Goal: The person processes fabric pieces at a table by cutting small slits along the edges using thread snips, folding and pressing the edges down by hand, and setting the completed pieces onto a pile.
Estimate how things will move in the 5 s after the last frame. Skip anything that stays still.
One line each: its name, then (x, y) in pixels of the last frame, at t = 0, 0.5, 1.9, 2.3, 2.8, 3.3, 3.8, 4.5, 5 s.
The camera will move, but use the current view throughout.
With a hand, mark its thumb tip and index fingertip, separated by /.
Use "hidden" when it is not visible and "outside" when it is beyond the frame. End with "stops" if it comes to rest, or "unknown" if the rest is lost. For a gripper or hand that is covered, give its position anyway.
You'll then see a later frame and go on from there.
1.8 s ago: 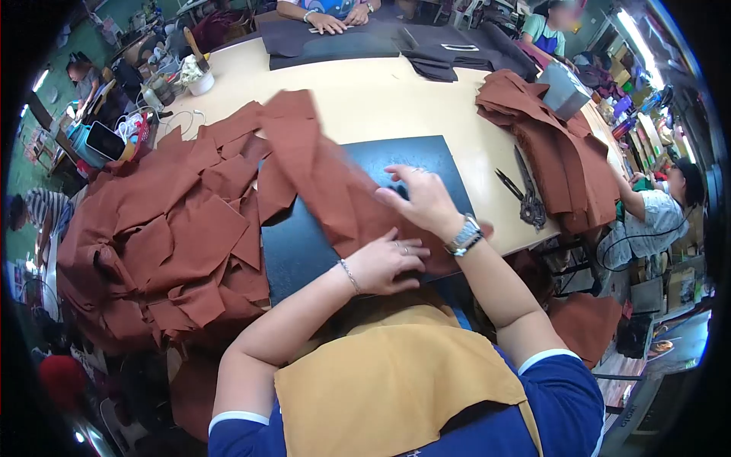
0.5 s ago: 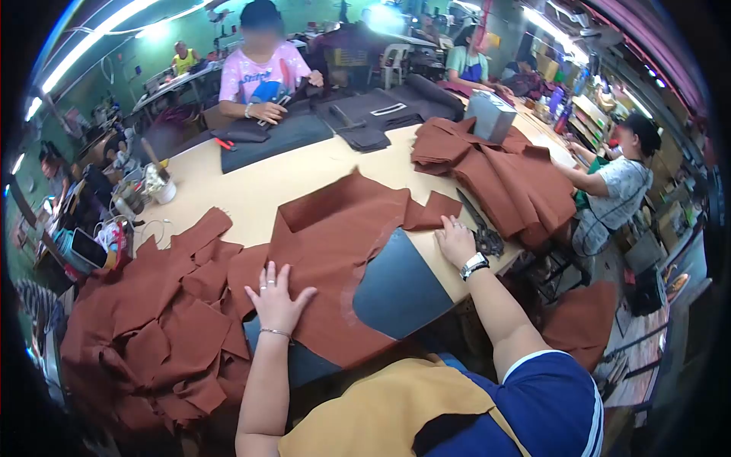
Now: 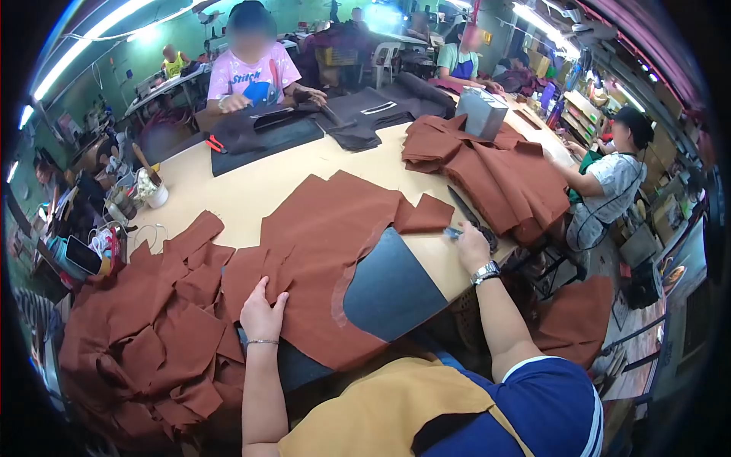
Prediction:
rust-brown fabric piece: (318, 251) (326, 239) (307, 244) (315, 237) (317, 230) (295, 262) (303, 241) (294, 244) (290, 242)
black thread snips: (453, 232) (338, 291) (334, 291) (334, 285) (337, 289) (347, 283) (357, 277) (380, 264) (364, 253)
left hand: (287, 293)/(259, 275) (316, 295)/(313, 281) (303, 291)/(299, 280) (305, 295)/(299, 279) (303, 295)/(296, 280) (273, 357)/(245, 335) (323, 270)/(319, 252) (338, 270)/(333, 259) (332, 261)/(329, 262)
right hand: (457, 233)/(460, 225) (336, 298)/(336, 289) (333, 279)/(326, 297) (330, 278)/(327, 295) (330, 279)/(328, 298) (356, 300)/(355, 304) (353, 281)/(353, 268) (377, 253)/(370, 265) (366, 242)/(354, 258)

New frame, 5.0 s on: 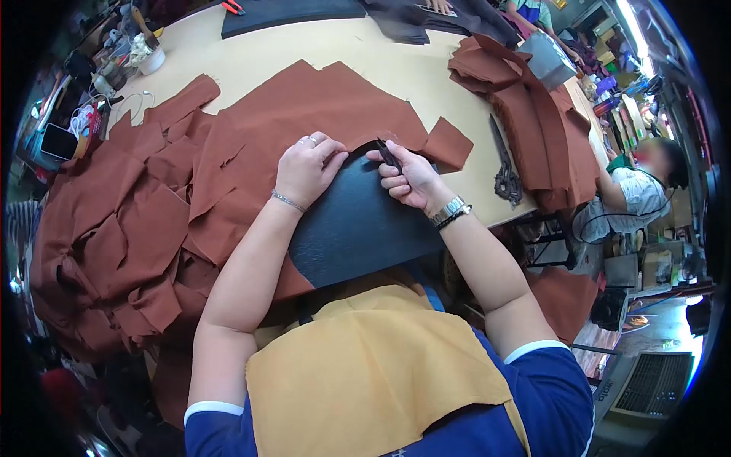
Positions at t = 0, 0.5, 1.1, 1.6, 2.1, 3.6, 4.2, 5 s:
rust-brown fabric piece: (297, 120) (296, 118) (295, 116) (302, 122) (294, 135) (330, 209) (324, 207) (319, 202)
black thread snips: (388, 155) (385, 154) (381, 155) (476, 153) (487, 167) stops
right hand: (390, 142)/(371, 156) (387, 142)/(372, 157) (382, 143)/(371, 160) (472, 148)/(476, 144) (376, 224)/(386, 190) (401, 191)/(390, 183) (398, 196)/(389, 185) (372, 185)/(362, 169)

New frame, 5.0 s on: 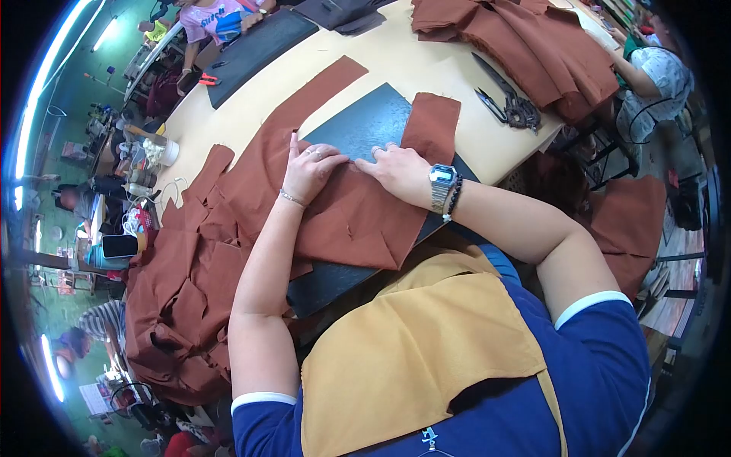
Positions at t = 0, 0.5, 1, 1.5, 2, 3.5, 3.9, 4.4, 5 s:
rust-brown fabric piece: (343, 206) (340, 206) (367, 216) (366, 217) (392, 205) (368, 238) (355, 248) (347, 249) (401, 173)
left hand: (335, 160)/(342, 160) (315, 167)/(308, 153) (332, 249)/(320, 200) (435, 214)/(402, 173) (363, 169)/(362, 159) (338, 219)/(342, 211) (327, 227)/(330, 221) (310, 233)/(314, 231) (308, 234)/(308, 227)
right hand: (379, 172)/(366, 162) (416, 184)/(405, 161) (427, 146)/(420, 141) (401, 133)/(396, 121) (389, 148)/(376, 133) (367, 228)/(351, 188) (360, 241)/(342, 203) (356, 249)/(332, 215) (358, 254)/(333, 218)

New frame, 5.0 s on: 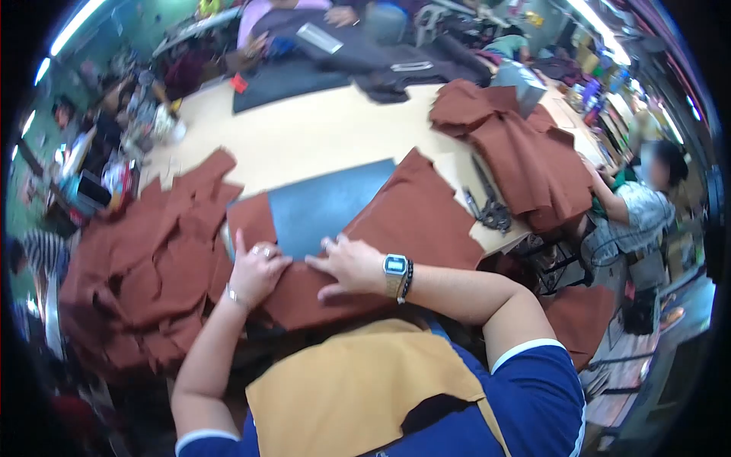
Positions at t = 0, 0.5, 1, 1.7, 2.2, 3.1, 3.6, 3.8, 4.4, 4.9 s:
rust-brown fabric piece: (383, 240) (400, 245) (251, 311) outside (198, 429) (184, 408) stops
rust-brown fabric piece: hidden hidden hidden hidden (126, 247) (126, 247) (126, 247) (120, 251) (120, 242) (308, 204)
left hand: (284, 266)/(286, 259) (332, 320)/(309, 292) (125, 338)/(130, 326) (122, 441)/(120, 447) (203, 395)/(198, 405) (217, 214)/(214, 210) (138, 265)/(121, 252) (116, 272)/(111, 265) (61, 230)/(61, 227) (334, 294)/(347, 255)
right hand: (324, 297)/(312, 259) (340, 279)/(340, 262) (340, 221)/(343, 212) (355, 238)/(352, 219) (354, 242)/(352, 221) (353, 243)/(355, 221) (354, 243)/(353, 221) (354, 242)/(354, 221) (355, 243)/(359, 223) (377, 196)/(362, 195)

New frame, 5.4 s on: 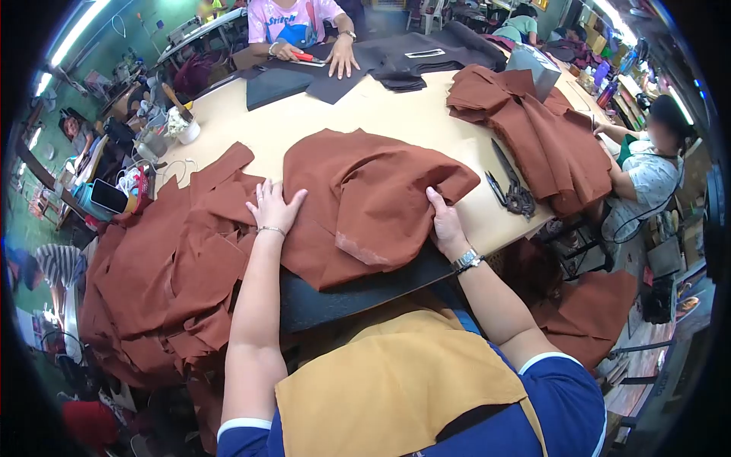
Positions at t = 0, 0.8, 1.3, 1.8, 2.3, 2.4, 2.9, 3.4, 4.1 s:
black thread snips: (496, 190) (496, 190) (496, 190) (496, 190) hidden hidden hidden (491, 184) (408, 218)
rust-brown fabric piece: (365, 206) (434, 171) (364, 239) (334, 229) (403, 236) (397, 236) (394, 245) (356, 221) (356, 196)
left hand: (300, 189)/(277, 177) (106, 241)/(86, 256) (329, 256)/(335, 230) (276, 261)/(274, 259) (117, 219)/(116, 214) (200, 184)/(197, 170) (294, 260)/(295, 262) (304, 243)/(303, 236) (327, 235)/(329, 218)
right hand: (434, 186)/(425, 180) (484, 167)/(475, 162) (391, 277)/(380, 235) (411, 202)/(410, 193) (479, 110)/(466, 104) (446, 117)/(440, 113) (477, 151)/(464, 151) (487, 189)/(491, 180) (404, 222)/(400, 215)

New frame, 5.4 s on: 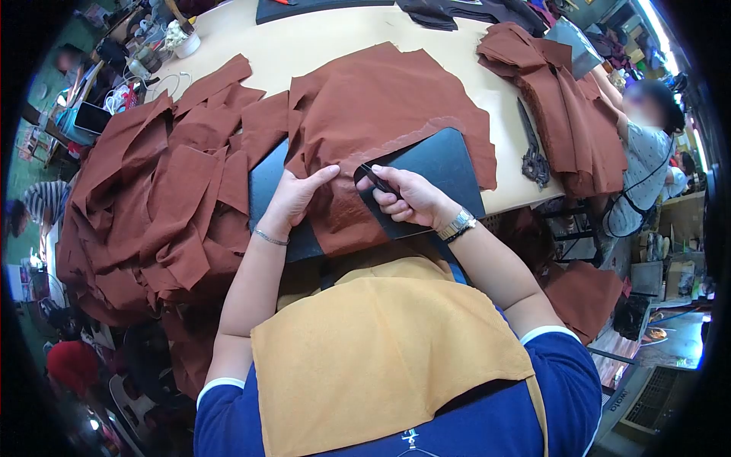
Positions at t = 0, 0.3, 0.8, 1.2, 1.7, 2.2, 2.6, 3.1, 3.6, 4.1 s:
black thread snips: (378, 182) (379, 183) (379, 184) (374, 186) (442, 161) (441, 163) (441, 162) (440, 157) (440, 161) (489, 140)
rust-brown fabric piece: (371, 120) (372, 119) (369, 118) (371, 115) (367, 120) (356, 117) (364, 107) (365, 105) (356, 107) (361, 116)
left hand: (335, 167)/(325, 141) (337, 168)/(324, 141) (337, 168)/(326, 141) (337, 170)/(325, 141) (315, 161)/(311, 134) (387, 148)/(386, 144) (388, 149)/(386, 146) (387, 149)/(386, 145) (385, 148)/(385, 144) (361, 179)/(374, 134)
right hand: (376, 168)/(362, 188) (377, 167)/(365, 189) (375, 171)/(366, 191) (372, 170)/(365, 192) (449, 148)/(429, 157) (450, 150)/(432, 157) (448, 145)/(431, 154) (447, 144)/(430, 152) (447, 147)/(429, 155) (495, 126)/(480, 131)

